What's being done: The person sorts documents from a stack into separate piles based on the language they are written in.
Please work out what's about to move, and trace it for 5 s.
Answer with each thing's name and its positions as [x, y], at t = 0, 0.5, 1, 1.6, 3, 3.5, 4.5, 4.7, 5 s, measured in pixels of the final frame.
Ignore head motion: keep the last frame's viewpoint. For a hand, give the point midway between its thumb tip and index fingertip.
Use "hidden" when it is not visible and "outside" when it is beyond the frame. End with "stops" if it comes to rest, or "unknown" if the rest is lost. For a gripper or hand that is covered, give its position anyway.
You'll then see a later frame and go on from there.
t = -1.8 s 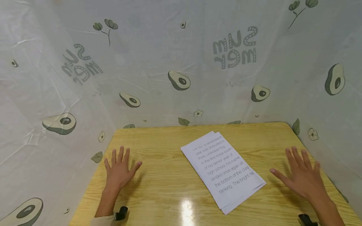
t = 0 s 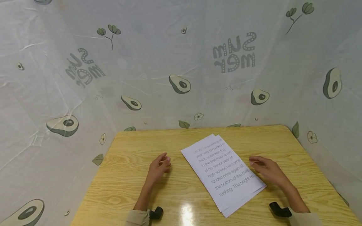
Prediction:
stack of printed papers: [223, 175] [223, 175] [222, 174] [214, 168] [200, 164] [200, 164] [201, 161] stops
sheet with English text: [221, 171] [221, 171] [220, 171] [212, 165] [199, 162] [199, 162] [200, 158] stops
left hand: [171, 155] [185, 158] [189, 157] [186, 149] [180, 145] [179, 152] [182, 155] [182, 156] [184, 158]
right hand: [253, 161] [249, 162] [247, 162] [238, 164] [225, 166] [226, 163] [225, 157] [227, 158] [225, 161]

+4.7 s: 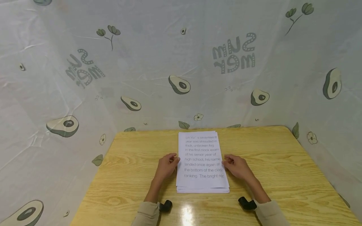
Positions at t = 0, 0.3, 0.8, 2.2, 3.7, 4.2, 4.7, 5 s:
sheet with English text: [201, 159] [201, 159] [201, 159] [206, 154] [240, 158] [246, 159] [250, 160] [250, 160]
left hand: [182, 156] [183, 159] [184, 157] [187, 156] [220, 159] [226, 159] [229, 161] [230, 161]
right hand: [227, 159] [225, 162] [224, 160] [231, 158] [266, 162] [274, 163] [277, 163] [277, 164]

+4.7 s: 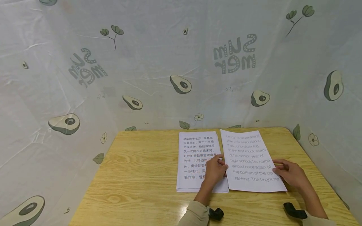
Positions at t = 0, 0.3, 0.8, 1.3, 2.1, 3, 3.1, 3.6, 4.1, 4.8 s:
left hand: [229, 161] [230, 161] [230, 161] [218, 157] [190, 155] [183, 156] [183, 157] [184, 158] [185, 158] [183, 156]
right hand: [277, 164] [277, 165] [277, 165] [275, 161] [238, 158] [227, 161] stops

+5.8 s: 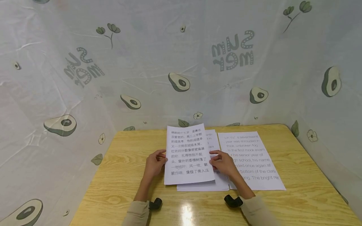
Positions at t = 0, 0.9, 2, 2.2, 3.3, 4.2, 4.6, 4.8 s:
sheet with Chinese text: [188, 155] [166, 159] [155, 160] stops
sheet with English text: [213, 146] [213, 146] [213, 146] [213, 146] [213, 146] [213, 146] [213, 146] [196, 152]
left hand: [170, 155] [149, 159] [139, 161] [139, 161] [158, 152] [181, 150] stops
right hand: [213, 157] [191, 161] [179, 162] [178, 162] [212, 156] [226, 155] stops

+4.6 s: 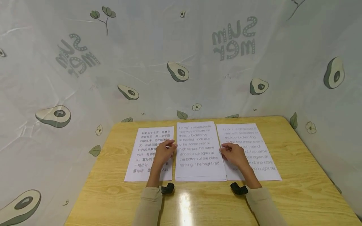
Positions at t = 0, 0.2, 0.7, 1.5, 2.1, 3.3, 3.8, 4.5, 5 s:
sheet with English text: [199, 149] [198, 149] [199, 149] [199, 149] [200, 146] [227, 146] [242, 147] [251, 149] [250, 150]
left hand: [179, 143] [180, 143] [182, 146] [184, 145] [182, 144] [206, 145] [220, 145] [229, 146] [230, 146]
right hand: [224, 148] [224, 147] [223, 149] [221, 149] [224, 146] [251, 148] [267, 149] [277, 150] [275, 151]

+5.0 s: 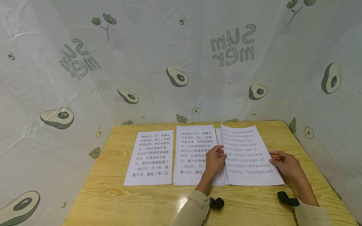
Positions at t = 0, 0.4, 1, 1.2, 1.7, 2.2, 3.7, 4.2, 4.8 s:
left hand: [229, 150] [226, 150] [194, 145] [184, 145] [179, 147] [179, 149] [182, 150] [180, 150] [179, 147]
right hand: [274, 156] [274, 154] [246, 149] [235, 149] [224, 151] [223, 153] [221, 153] [220, 152] [221, 149]

